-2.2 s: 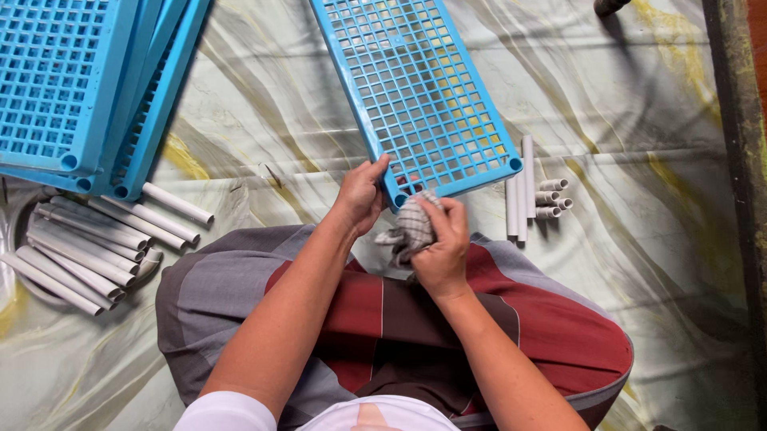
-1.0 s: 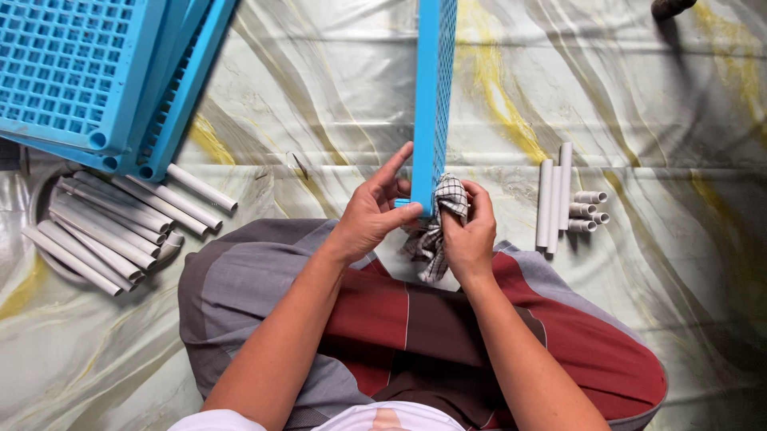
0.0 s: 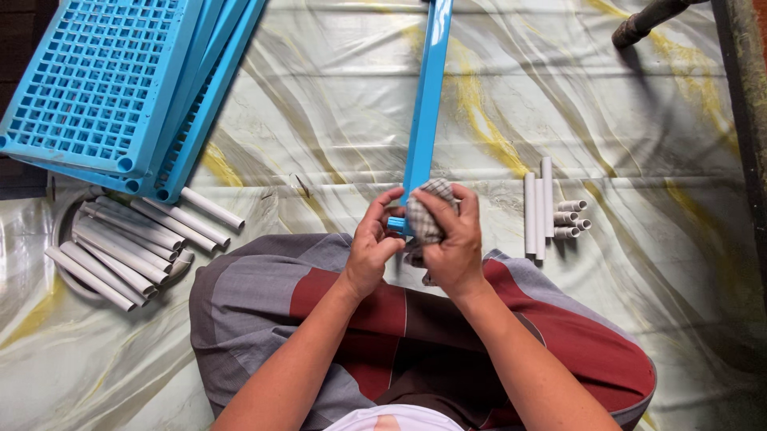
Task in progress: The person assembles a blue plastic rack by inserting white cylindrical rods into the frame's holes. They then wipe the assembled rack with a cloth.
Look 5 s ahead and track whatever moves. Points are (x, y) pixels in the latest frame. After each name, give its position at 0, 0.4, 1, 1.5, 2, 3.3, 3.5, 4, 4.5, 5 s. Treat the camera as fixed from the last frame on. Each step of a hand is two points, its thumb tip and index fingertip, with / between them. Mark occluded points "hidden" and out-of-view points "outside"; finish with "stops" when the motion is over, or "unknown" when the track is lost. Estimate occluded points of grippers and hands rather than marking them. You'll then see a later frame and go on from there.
blue plastic grid shelf: (429, 90) (428, 91) (417, 81) (470, 123) (465, 139) (378, 181) (376, 176) (373, 180) (391, 155) (362, 105)
checkered cloth: (429, 213) (427, 133) (403, 150) (485, 112) (477, 118) (536, 149) (493, 162) (533, 151) (551, 238) (497, 251)
left hand: (401, 240)/(402, 190) (403, 223)/(411, 201) (389, 216)/(389, 187) (395, 267)/(406, 232) (421, 217)/(417, 173) (368, 186)/(370, 165) (364, 182)/(365, 163) (369, 187)/(362, 168) (360, 135)/(367, 102) (373, 210)/(391, 201)
right hand: (425, 230)/(418, 190) (415, 153)/(413, 114) (393, 165)/(398, 127) (472, 101)/(525, 76) (460, 104)/(523, 75) (520, 150)/(536, 126) (485, 173)/(495, 147) (519, 152)/(533, 131) (583, 175)/(567, 179) (529, 191)/(518, 195)

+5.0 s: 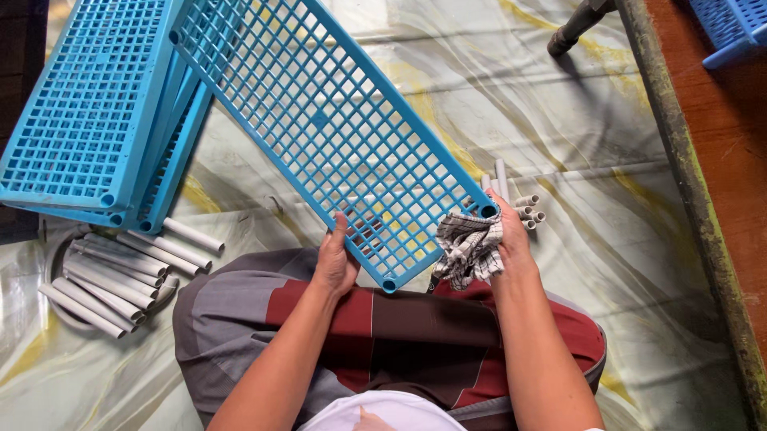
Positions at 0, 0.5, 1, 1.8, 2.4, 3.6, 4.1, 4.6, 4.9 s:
blue plastic grid shelf: (321, 122) (333, 106) (335, 96) (354, 95) (359, 110) (386, 127) (418, 136) (447, 123) (387, 169)
checkered cloth: (467, 248) (452, 203) (398, 217) (365, 264) (402, 226) (389, 244) (421, 145) (402, 176) (389, 180)
left hand: (339, 218)/(360, 209) (337, 200)/(339, 192) (327, 180)/(343, 178) (347, 166)/(354, 169) (321, 182)/(349, 183) (365, 218)/(395, 199) (378, 283)/(395, 229) (309, 279)/(335, 234) (352, 215)/(344, 181)
right hand: (491, 187)/(481, 192) (448, 207)/(467, 186) (396, 233)/(397, 204) (371, 285)/(363, 253) (395, 243)/(404, 214) (386, 246)/(390, 219) (418, 157)/(428, 122) (413, 178)/(394, 156) (394, 186)/(388, 151)

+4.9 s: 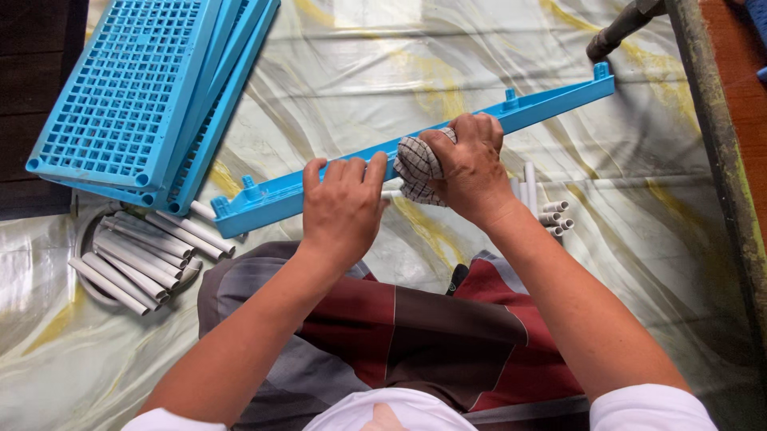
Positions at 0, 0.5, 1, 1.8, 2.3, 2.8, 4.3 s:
blue plastic grid shelf: (419, 153) (371, 179) (356, 164) (337, 122) (345, 118) (397, 133) (372, 141)
checkered cloth: (419, 165) (552, 179) (513, 212) (483, 260) (466, 269) (365, 211) (419, 237)
left hand: (383, 196)/(378, 161) (326, 193)/(322, 173) (393, 192)/(394, 173) (359, 182)/(330, 153) (316, 161)/(317, 143) (341, 167)/(348, 144) (322, 167)/(335, 150)
right hand: (424, 172)/(421, 136) (550, 186)/(561, 145) (517, 224)/(523, 189) (471, 245)/(481, 232) (459, 248)/(470, 219) (374, 234)/(362, 203) (419, 232)/(422, 213)

